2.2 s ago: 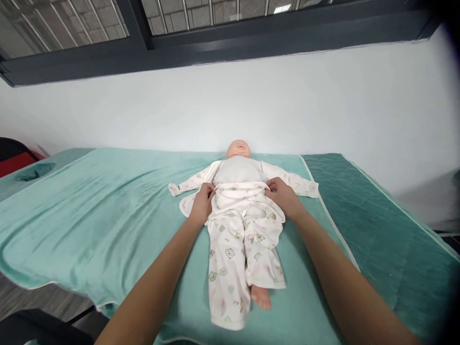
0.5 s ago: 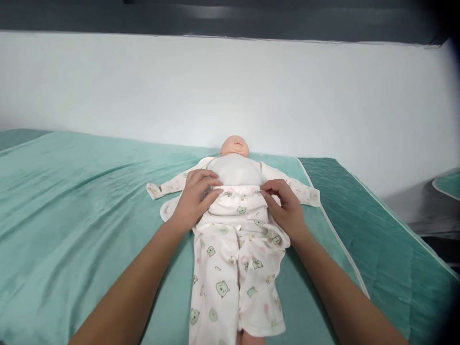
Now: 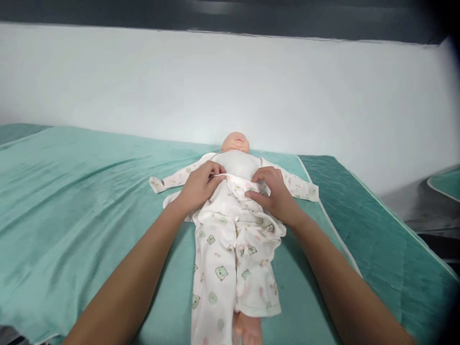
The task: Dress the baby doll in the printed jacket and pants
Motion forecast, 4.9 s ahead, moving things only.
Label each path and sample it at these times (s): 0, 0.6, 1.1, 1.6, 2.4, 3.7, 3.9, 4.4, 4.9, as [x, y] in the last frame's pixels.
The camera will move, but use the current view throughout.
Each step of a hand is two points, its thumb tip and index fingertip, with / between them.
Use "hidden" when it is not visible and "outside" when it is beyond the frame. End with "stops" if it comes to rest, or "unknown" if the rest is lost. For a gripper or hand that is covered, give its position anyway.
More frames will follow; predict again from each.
white printed baby pants: [234, 240] [232, 220] [230, 227] [234, 227] [233, 219] [235, 220] [234, 218] [231, 223] [233, 223]
baby doll: [236, 165] [236, 165] [236, 165] [236, 165] [234, 156] [235, 156] [234, 157] [234, 159] [236, 164]
left hand: [224, 176]/[219, 177] [221, 160]/[215, 163] [210, 167]/[207, 170] [206, 171]/[208, 173] [214, 182]/[220, 172] [214, 168]/[221, 174] [212, 169]/[219, 175] [210, 164]/[217, 168] [210, 202]/[214, 197]
right hand: [246, 192]/[252, 183] [249, 159]/[256, 171] [255, 170]/[258, 172] [260, 177]/[261, 178] [258, 174]/[258, 173] [251, 177]/[250, 180] [250, 177]/[250, 176] [262, 171]/[259, 170] [257, 305]/[259, 283]

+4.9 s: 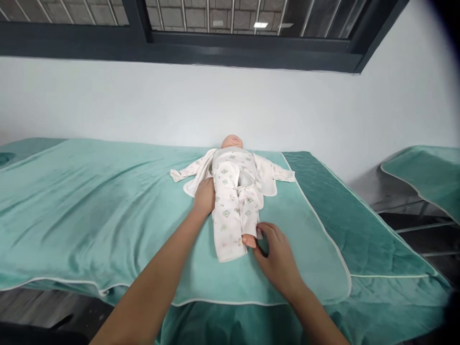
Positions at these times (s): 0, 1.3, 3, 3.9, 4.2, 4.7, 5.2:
right hand: [255, 244]/[255, 230] [231, 270]/[225, 275] [247, 200]/[244, 201] [250, 197]/[246, 193] [251, 196]/[248, 196] [263, 208]/[259, 212] [268, 190]/[273, 189]

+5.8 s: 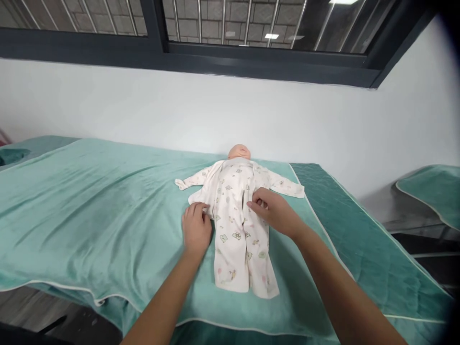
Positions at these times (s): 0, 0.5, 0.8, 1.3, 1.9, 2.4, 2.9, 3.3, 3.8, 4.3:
left hand: [203, 214]/[209, 207] [201, 190]/[198, 195] [199, 179]/[199, 186] [233, 160]/[233, 166] [238, 157]/[236, 159] [242, 155]/[241, 156] [242, 154]/[240, 160] [242, 155]/[238, 156] [242, 157]/[235, 153] [239, 161]/[238, 154]
right hand: [253, 201]/[257, 207] [245, 161]/[250, 165] [248, 161]/[252, 168] [246, 156]/[247, 162] [243, 157]/[243, 161] [244, 158]/[242, 159] [244, 159]/[242, 159] [241, 162]/[238, 161] [243, 160]/[243, 158] [243, 161]/[242, 159]

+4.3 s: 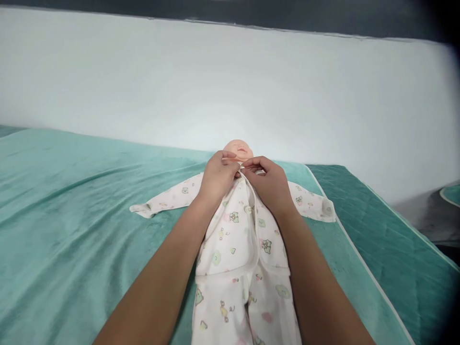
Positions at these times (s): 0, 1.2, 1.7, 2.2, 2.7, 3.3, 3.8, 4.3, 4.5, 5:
left hand: [239, 170]/[238, 158] [241, 170]/[242, 167] [242, 169]/[242, 168] [243, 168]/[242, 173] [241, 166]/[242, 170] [242, 171]/[245, 171] [242, 168]/[243, 172] [246, 186]/[248, 191] [242, 189]/[245, 200] [250, 181]/[246, 188]
right hand: [246, 171]/[244, 167] [249, 169]/[246, 166] [247, 170]/[245, 167] [250, 169]/[247, 168] [253, 170]/[247, 168] [248, 170]/[247, 172] [249, 178]/[257, 184] [260, 190]/[269, 197] [259, 192]/[273, 200] [254, 188]/[262, 196]

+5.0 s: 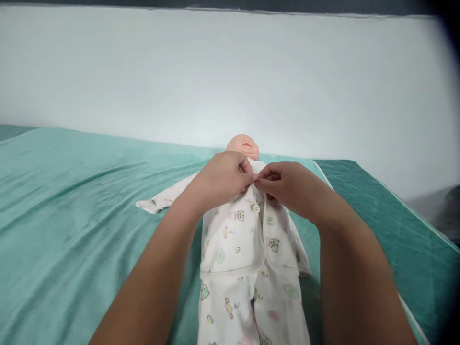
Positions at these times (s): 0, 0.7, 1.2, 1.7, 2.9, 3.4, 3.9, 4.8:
left hand: [255, 177]/[251, 184] [256, 179]/[248, 185] [253, 178]/[247, 187] [255, 179]/[244, 185] [252, 185]/[250, 179] [248, 184]/[248, 178] [250, 190]/[249, 192] [256, 218]/[257, 216]
right hand: [259, 184]/[267, 193] [259, 183]/[256, 183] [258, 181]/[254, 179] [249, 189]/[250, 185] [247, 196]/[247, 181] [247, 195]/[245, 182] [247, 206]/[258, 195] [263, 222]/[281, 229]

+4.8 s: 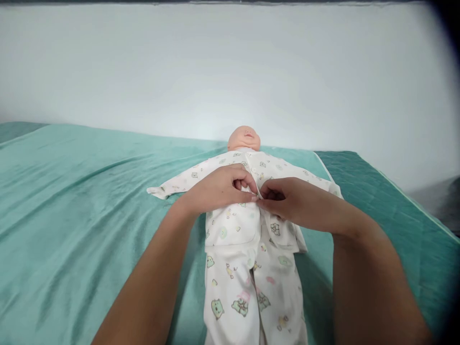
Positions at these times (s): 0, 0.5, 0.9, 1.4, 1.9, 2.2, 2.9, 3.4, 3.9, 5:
left hand: [256, 197]/[257, 196] [262, 205]/[257, 199] [261, 203]/[256, 199] [257, 194]/[250, 192] [256, 191]/[251, 188] [257, 193]/[251, 189] [258, 193]/[250, 188] [257, 192]/[251, 186] stops
right hand: [262, 202]/[278, 207] [259, 198]/[272, 208] [256, 194]/[268, 203] [253, 187]/[266, 200] [252, 186]/[263, 197] [253, 184]/[264, 197] [252, 185]/[262, 196] [256, 184]/[264, 196] [257, 184]/[263, 195] [252, 180]/[259, 190]

